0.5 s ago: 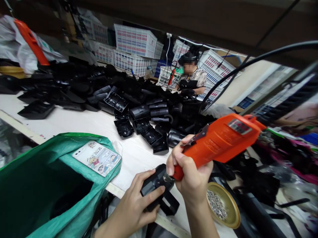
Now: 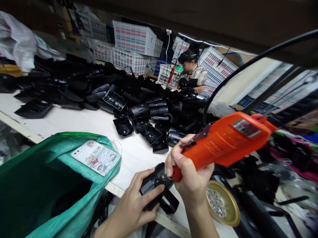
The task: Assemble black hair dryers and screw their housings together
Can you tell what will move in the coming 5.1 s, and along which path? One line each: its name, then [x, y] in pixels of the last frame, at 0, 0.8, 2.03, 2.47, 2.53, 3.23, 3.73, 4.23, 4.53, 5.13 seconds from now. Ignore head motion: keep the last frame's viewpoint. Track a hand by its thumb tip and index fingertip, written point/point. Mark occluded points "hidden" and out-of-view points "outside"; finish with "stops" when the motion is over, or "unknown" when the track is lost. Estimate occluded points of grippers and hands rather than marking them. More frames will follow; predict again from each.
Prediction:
orange electric screwdriver: [221, 143] [187, 150] [204, 161] [204, 160] [207, 162] outside outside outside outside outside
black cylindrical hair dryer housing with bracket: [157, 186] [151, 191] [153, 176] stops
right hand: [175, 151]/[183, 144] [151, 166]/[161, 169] [191, 165]/[189, 156] [190, 162]/[189, 155] [191, 163]/[190, 155] outside/[246, 222] [227, 235]/[227, 212] [227, 233]/[225, 210] [230, 234]/[231, 212] [231, 230]/[232, 208]

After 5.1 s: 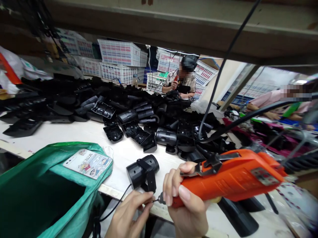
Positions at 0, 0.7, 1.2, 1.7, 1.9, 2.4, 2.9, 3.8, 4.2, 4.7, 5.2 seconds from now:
orange electric screwdriver: [224, 179] [255, 174] [239, 169] [235, 162] [226, 157] [212, 149] [204, 146] [206, 146] [209, 147] [204, 146] [183, 133]
black cylindrical hair dryer housing with bracket: [143, 171] [138, 158] [146, 177] [148, 180] stops
small screw: [153, 201] [173, 190] [168, 187] [165, 179] [160, 174] hidden hidden hidden hidden hidden hidden
left hand: [147, 205]/[152, 197] [133, 170]/[135, 155] [143, 183]/[140, 164] [144, 190]/[148, 169] [144, 192]/[149, 171] [145, 193]/[150, 171] [145, 193]/[151, 171] [144, 195]/[150, 176] [145, 194]/[148, 175] stops
right hand: [184, 184]/[185, 170] [209, 171]/[212, 159] [196, 165]/[200, 156] [193, 161]/[197, 152] [188, 157]/[192, 148] [178, 152]/[182, 143] [174, 150]/[177, 142] [171, 148]/[176, 141] [172, 148]/[177, 141] [166, 149]/[171, 142] [150, 148]/[152, 141]

